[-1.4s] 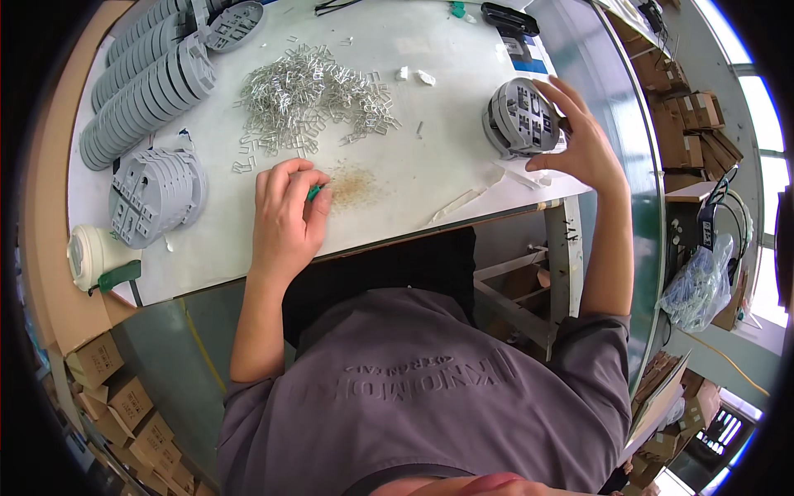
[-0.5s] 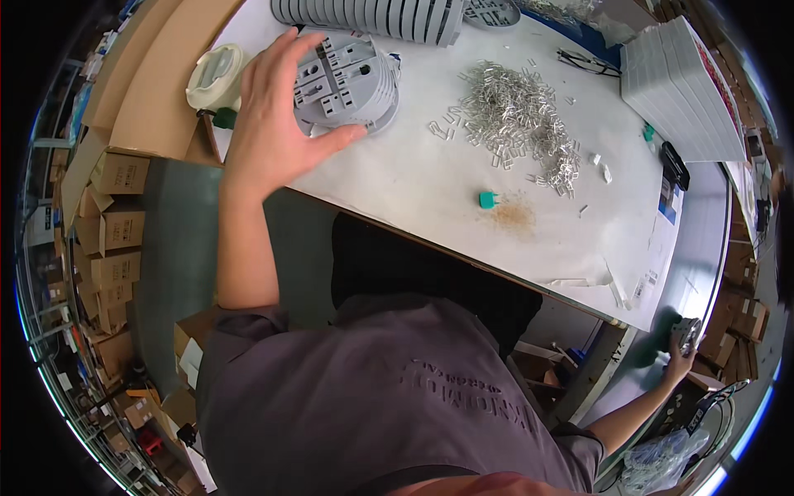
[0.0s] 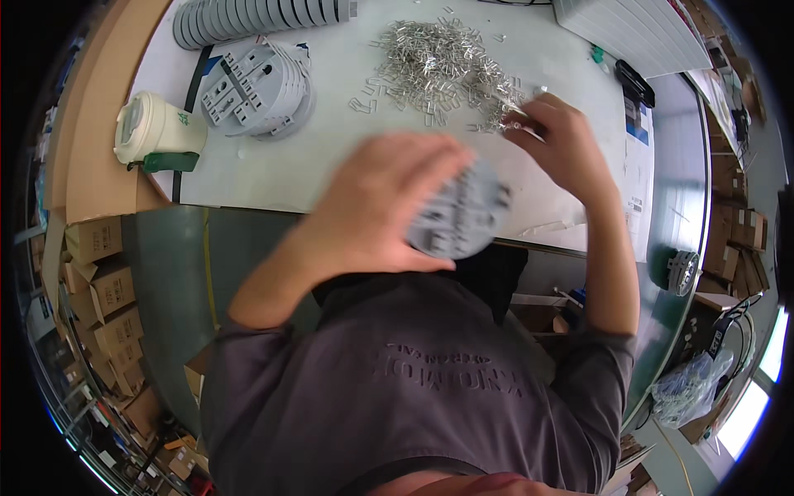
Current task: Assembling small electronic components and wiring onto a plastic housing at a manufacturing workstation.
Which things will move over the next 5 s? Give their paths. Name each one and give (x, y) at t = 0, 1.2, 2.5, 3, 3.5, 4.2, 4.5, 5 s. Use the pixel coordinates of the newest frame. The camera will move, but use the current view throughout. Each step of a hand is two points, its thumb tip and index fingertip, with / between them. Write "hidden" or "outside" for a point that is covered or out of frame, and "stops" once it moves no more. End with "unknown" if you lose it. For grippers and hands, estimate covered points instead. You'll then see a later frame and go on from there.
small green plastic tool: hidden (436, 163) (378, 119) (465, 182) (461, 172) (456, 169) (460, 166) (490, 147)
round grey plastic housing: (454, 208) (473, 176) (473, 176) (481, 176) (479, 182) (475, 182) stops
flat screwdriver: (526, 123) (491, 117) (510, 170) (560, 150) (528, 135) (551, 154) (528, 211) (499, 227)
left hand: (435, 242)/(456, 140) (426, 172)/(445, 148) (371, 133)/(389, 99) (446, 191)/(466, 167) (447, 189)/(475, 168) (449, 189)/(473, 169) (448, 187)/(473, 166) (464, 160)/(479, 145)
right hand: (520, 139)/(518, 129) (496, 142)/(494, 136) (501, 173)/(500, 168) (525, 155)/(524, 155) (508, 157)/(509, 160) (507, 173)/(510, 157) (499, 202)/(501, 171) (474, 213)/(492, 174)

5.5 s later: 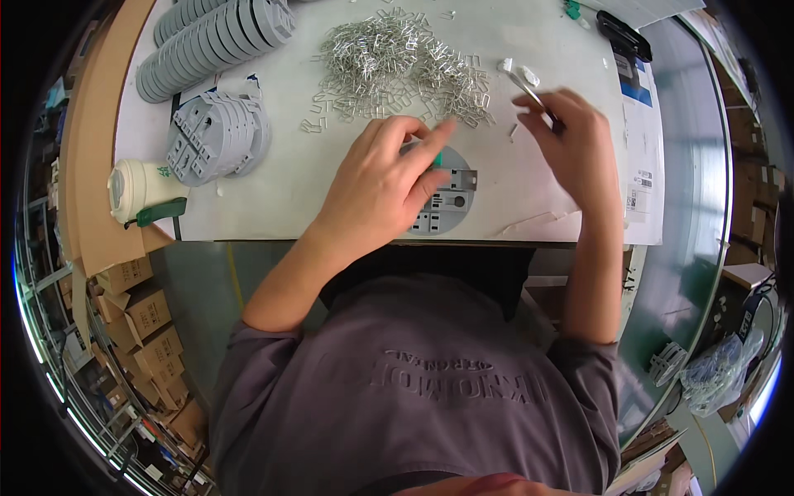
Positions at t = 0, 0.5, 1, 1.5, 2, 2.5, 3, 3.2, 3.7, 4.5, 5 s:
small green plastic tool: (437, 160) (410, 145) stops
round grey plastic housing: (434, 188) (428, 186) (431, 181) (429, 189) (407, 179) stops
flat screwdriver: (543, 108) (531, 86) (566, 21) hidden (699, 260) (534, 177) (719, 114) (701, 120) (655, 134) (597, 154) (597, 154)
white plastic component tray: hidden hidden hidden hidden (625, 184) (558, 205) (471, 133) (380, 77) (351, 67) (408, 93) (349, 62)
bunch of wired black buzzers: hidden hidden hidden hidden hidden (551, 186) (631, 96) (594, 100) (509, 115) stops
left hand: (446, 189)/(447, 136) (466, 226)/(446, 133) (462, 220)/(437, 134) (467, 233)/(468, 137) (506, 198)/(529, 125) (498, 164)/(520, 129) (397, 109)/(430, 85) (290, 83)/(322, 49) (228, 95)/(271, 49) (289, 77)/(342, 49) (241, 75)/(274, 44)
right hand: (527, 121)/(520, 105) (510, 88)/(508, 81) (553, 21)/(565, 26) unknown

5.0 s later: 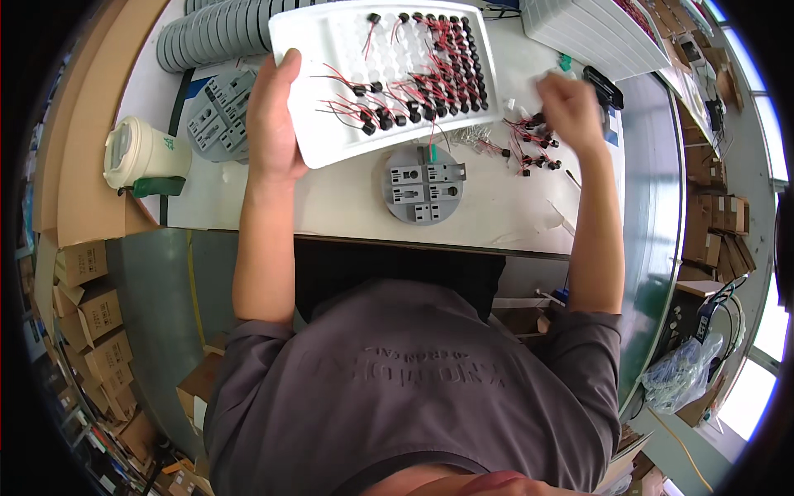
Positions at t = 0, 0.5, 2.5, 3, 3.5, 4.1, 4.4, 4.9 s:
white plastic component tray: (385, 77) (400, 84) (397, 59) (419, 80) (422, 65) (432, 88) (425, 66) (417, 49)
bunch of wired black buzzers: (378, 117) (391, 125) (400, 89) (410, 118) (412, 101) (422, 127) (420, 101) (397, 86)
left hand: (291, 61)/(319, 43) (302, 58)/(335, 44) (310, 38)/(329, 30) (331, 45)/(351, 33) (329, 41)/(341, 33) (353, 52)/(368, 49) (333, 38)/(352, 36) (324, 30)/(338, 23)
right hand: (537, 85)/(543, 94) (408, 95)/(428, 93) (535, 87)/(549, 98) (488, 31)/(479, 14) (512, 64)/(507, 46) (439, 43)/(427, 45) (576, 77)/(572, 64) (384, 86)/(384, 69)

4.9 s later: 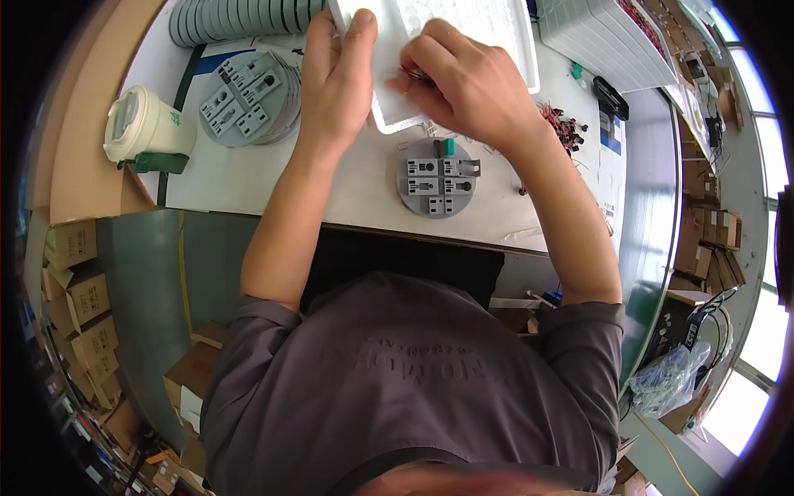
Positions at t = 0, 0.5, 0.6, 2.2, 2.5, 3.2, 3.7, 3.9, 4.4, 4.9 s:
round grey plastic housing: (437, 177) (437, 177) (437, 177) (437, 177) (437, 177) (437, 177) (437, 175) (449, 182) (461, 177) (457, 182)
black buzzer with red wires: hidden hidden hidden (480, 185) (480, 185) (480, 185) (482, 184) (507, 195) (498, 200) (481, 192)
bunch of wired black buzzers: (419, 77) (586, 97) (576, 124) hidden hidden hidden hidden hidden hidden hidden
left hand: (352, 14)/(363, 9) (360, 14)/(367, 18) (358, 13)/(361, 16) (448, 97)/(459, 66) (498, 102)/(516, 83) (536, 322)/(533, 308) (428, 212)/(451, 138) (435, 213)/(464, 138) (467, 219)/(473, 202) (456, 204)/(445, 178)
right hand: (406, 76)/(409, 59) (605, 52)/(596, 77) (565, 73)/(569, 93) unknown

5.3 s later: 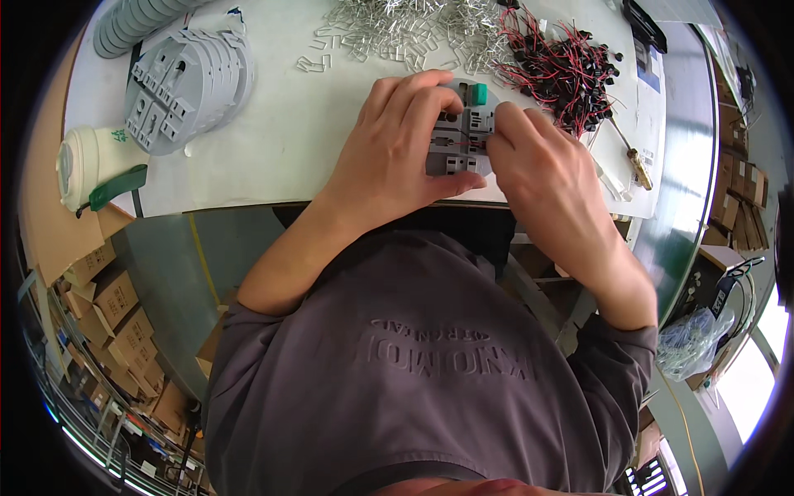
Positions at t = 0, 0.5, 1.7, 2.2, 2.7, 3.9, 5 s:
round grey plastic housing: (459, 131) (462, 133) (470, 132) (466, 131) (461, 135) (404, 101) (480, 140)
flat screwdriver: (630, 151) (630, 151) (630, 151) (668, 157) (579, 177) (546, 156) (523, 174)
left hand: (473, 174)/(454, 112) (469, 175)/(457, 110) (472, 175)/(489, 122) (473, 169)/(482, 104) (478, 172)/(482, 89) (430, 159)/(435, 45) (451, 207)/(465, 78)
right hand: (512, 165)/(500, 154) (506, 160)/(501, 138) (540, 176)/(541, 154) (660, 173)/(660, 153) (563, 113)/(549, 161) (544, 145)/(530, 128) (529, 182)/(500, 147)

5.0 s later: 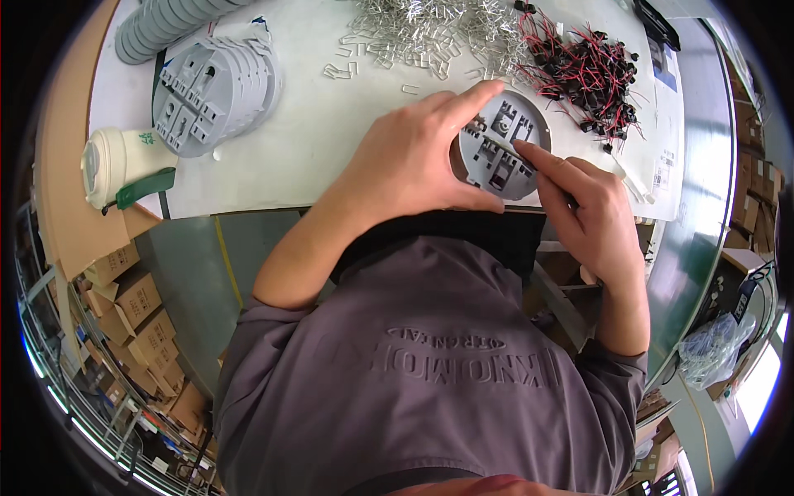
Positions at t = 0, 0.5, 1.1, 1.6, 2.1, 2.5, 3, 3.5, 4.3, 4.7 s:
round grey plastic housing: (502, 144) (501, 146) (499, 148) (499, 148) (497, 152) (501, 157) (626, 161) (669, 169) stops
round grey plastic housing: (193, 103) (193, 103) (193, 103) (193, 103) (193, 103) (193, 103) (193, 103) (193, 103) (498, 174) (497, 165)
flat screwdriver: (546, 177) (517, 168) (514, 168) (503, 159) (493, 156) (578, 197) (648, 242) (532, 112) (622, 119) (564, 112)
left hand: (477, 211)/(486, 84) (495, 211)/(489, 98) (492, 209)/(491, 99) (490, 208)/(493, 100) (493, 203)/(493, 100) (467, 206)/(469, 106) (431, 152)/(456, 138) (304, 125)/(267, 70) (483, 208)/(519, 117) (501, 221)/(520, 103)
right hand: (552, 184)/(523, 151) (541, 188)/(505, 158) (538, 186)/(502, 157) (532, 181)/(491, 159) (538, 176)/(502, 158) (516, 220)/(513, 193) (609, 215)/(617, 222) (501, 118)/(495, 101) (571, 114)/(572, 101) (536, 127)/(535, 124)

